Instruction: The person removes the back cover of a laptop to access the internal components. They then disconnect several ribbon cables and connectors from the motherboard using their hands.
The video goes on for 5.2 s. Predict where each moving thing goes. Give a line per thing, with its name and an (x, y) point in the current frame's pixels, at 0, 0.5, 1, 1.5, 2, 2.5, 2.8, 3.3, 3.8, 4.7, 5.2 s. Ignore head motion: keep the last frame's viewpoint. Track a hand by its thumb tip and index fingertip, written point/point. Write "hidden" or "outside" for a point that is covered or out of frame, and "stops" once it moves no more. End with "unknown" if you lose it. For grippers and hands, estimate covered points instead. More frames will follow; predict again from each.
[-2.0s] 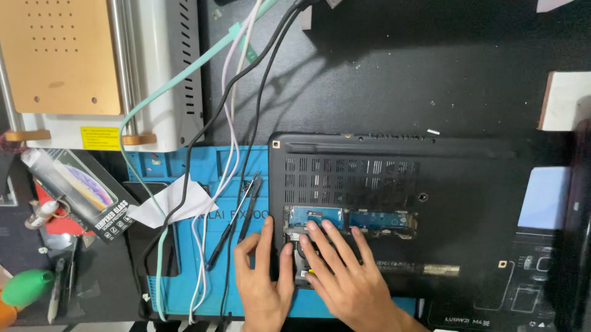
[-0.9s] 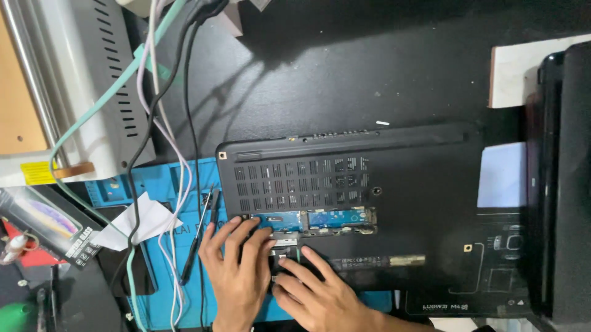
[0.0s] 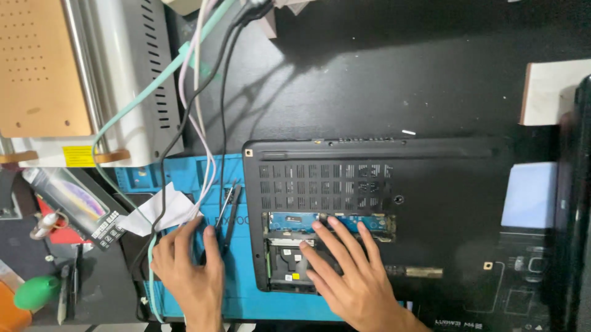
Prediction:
black-handled screwdriver: (218, 222) (201, 234) (178, 206) hidden hidden hidden hidden hidden hidden hidden hidden
left hand: (210, 231)/(196, 221) (201, 248)/(191, 240) (160, 239)/(174, 200) (214, 237)/(188, 230) (204, 242)/(201, 232) (224, 204)/(199, 205) (239, 219)/(202, 233) (228, 215)/(197, 228) (235, 223)/(213, 204) (245, 228)/(206, 236) (221, 220)/(200, 215)
right hand: (311, 278)/(305, 246) (313, 226)/(315, 192) (284, 210)/(295, 149) (283, 210)/(294, 147) (289, 207)/(296, 149) (292, 207)/(296, 151) stops

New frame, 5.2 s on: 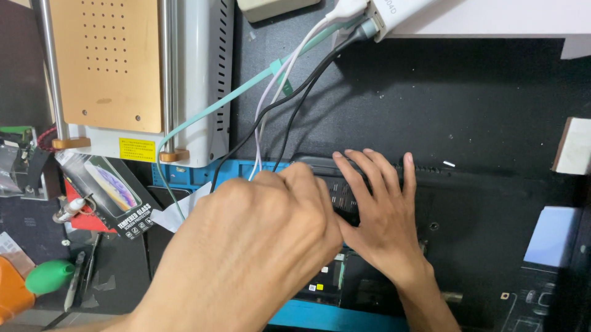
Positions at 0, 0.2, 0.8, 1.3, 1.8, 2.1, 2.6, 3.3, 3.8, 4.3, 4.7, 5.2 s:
black-handled screwdriver: hidden hidden hidden hidden hidden hidden hidden hidden hidden (211, 216) (233, 222) (242, 221)
left hand: (277, 222)/(258, 216) (276, 214)/(263, 214) (267, 216)/(274, 196) (275, 207)/(286, 187) (273, 209)/(278, 200) (276, 211)/(272, 219) (250, 223)/(257, 222) (279, 203)/(271, 207) (257, 205)/(252, 206) (208, 232)/(194, 225) (243, 230)/(230, 232) (252, 235)/(240, 238)
right hand: (327, 211)/(339, 157) (325, 211)/(340, 156) (325, 206)/(343, 155) (324, 210)/(343, 156) (327, 208)/(341, 151) (324, 206)/(341, 153) (324, 206)/(341, 153) (326, 206)/(343, 152) (323, 206)/(342, 150) (322, 209)/(344, 152) (323, 214)/(344, 157) (311, 295)/(311, 266)

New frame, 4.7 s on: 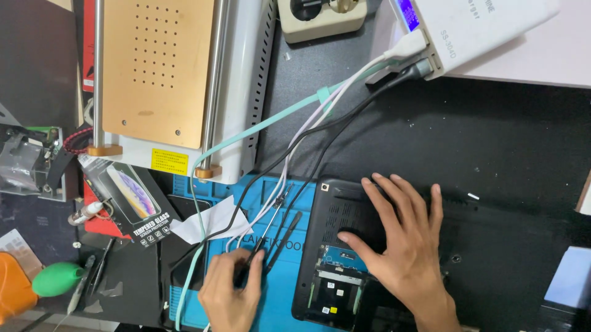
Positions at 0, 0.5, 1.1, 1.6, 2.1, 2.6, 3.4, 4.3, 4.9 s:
black-handled screwdriver: (258, 246) (269, 246) (291, 274) stops
black laptop back cover: (425, 267) (425, 267) (425, 267) (426, 263) (398, 232) (417, 251) (412, 250) (409, 239) (408, 244)
laptop body with blue motherboard: (345, 260) (345, 260) (345, 260) (443, 284) (424, 262) (444, 296) stops
left hand: (258, 252)/(245, 254) (267, 259)/(255, 260) (307, 307)/(309, 294) (324, 306)/(312, 285) (352, 301)/(351, 305) (350, 320)/(333, 290) (377, 318)/(366, 301) (375, 314)/(373, 299) (375, 316)/(376, 301)
right hand: (341, 242)/(366, 187) (320, 325)/(322, 294) (333, 331)/(334, 317) outside/(559, 325) outside/(509, 300) (518, 325)/(557, 299) (547, 314)/(553, 277) (539, 286)/(528, 267) outside/(532, 247)

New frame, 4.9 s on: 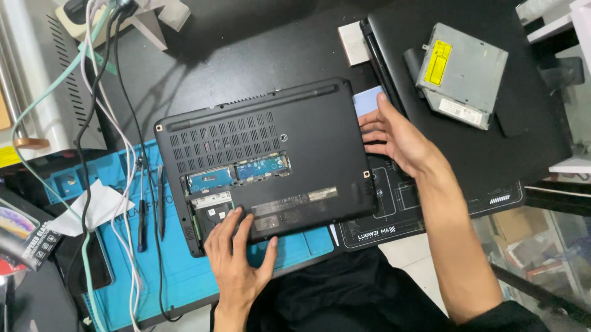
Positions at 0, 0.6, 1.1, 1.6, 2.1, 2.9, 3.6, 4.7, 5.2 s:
black laptop back cover: (266, 167) (265, 165) (264, 164) (261, 163) (265, 159) (206, 207) (89, 93) (466, 104) (489, 100)
left hand: (273, 238)/(249, 214) (270, 236)/(247, 213) (269, 236)/(247, 214) (269, 237)/(245, 216) (273, 239)/(248, 214) (182, 280)/(149, 266) (69, 251)/(68, 245) (404, 132)/(392, 148) (428, 152)/(418, 139)
right hand: (383, 95)/(357, 124) (367, 95)/(354, 126) (355, 82)/(351, 112) (367, 66)/(347, 103) (367, 72)/(364, 94) (298, 177)/(241, 100) (387, 120)/(366, 64) (568, 90)/(575, 58) (548, 90)/(576, 61)

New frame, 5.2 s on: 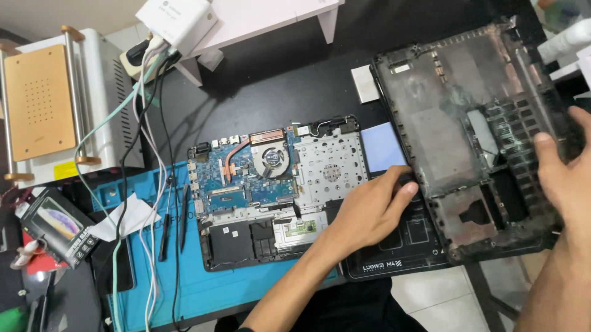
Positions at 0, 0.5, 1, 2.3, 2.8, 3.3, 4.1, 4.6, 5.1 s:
laptop body with blue motherboard: (280, 192) (280, 192) (272, 186) (273, 187) (273, 186) (271, 186) (266, 183) stops
left hand: (412, 185)/(408, 173) (215, 230)/(202, 214) (211, 236)/(192, 218) (191, 245)/(188, 231) (210, 239)/(192, 232) (205, 236)/(190, 233) (200, 224)/(186, 216) stops
right hand: (537, 137)/(564, 113) (330, 221)/(339, 179) (359, 191)/(367, 161) (358, 205)/(355, 180) (361, 210)/(363, 192) (338, 207)/(339, 195) (215, 233)/(204, 201) stops

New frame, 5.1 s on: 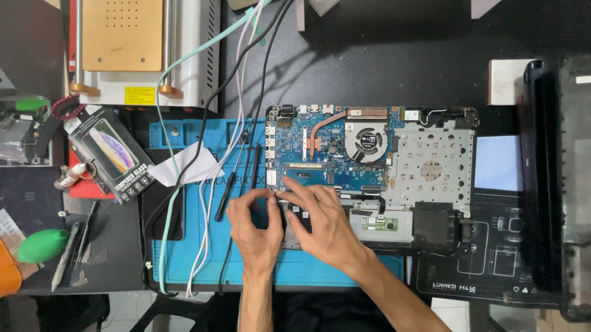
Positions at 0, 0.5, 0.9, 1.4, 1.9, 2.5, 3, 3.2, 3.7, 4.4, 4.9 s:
left hand: (273, 199)/(264, 191) (273, 200)/(265, 196) (272, 200)/(263, 201) (273, 199)/(265, 202) (274, 199)/(265, 205) (274, 199)/(265, 209) (271, 201)/(260, 207) (268, 202)/(256, 204) (268, 200)/(260, 196) (265, 199)/(258, 195) (261, 201)/(255, 196)
right hand: (289, 215)/(287, 178) (289, 216)/(287, 176) (289, 217)/(284, 176) (291, 217)/(285, 176) (289, 219)/(286, 177) (290, 219)/(287, 175) (290, 220)/(285, 178) (289, 221)/(283, 181) (375, 195)/(373, 177) (442, 130)/(440, 108) (441, 130)/(438, 109)

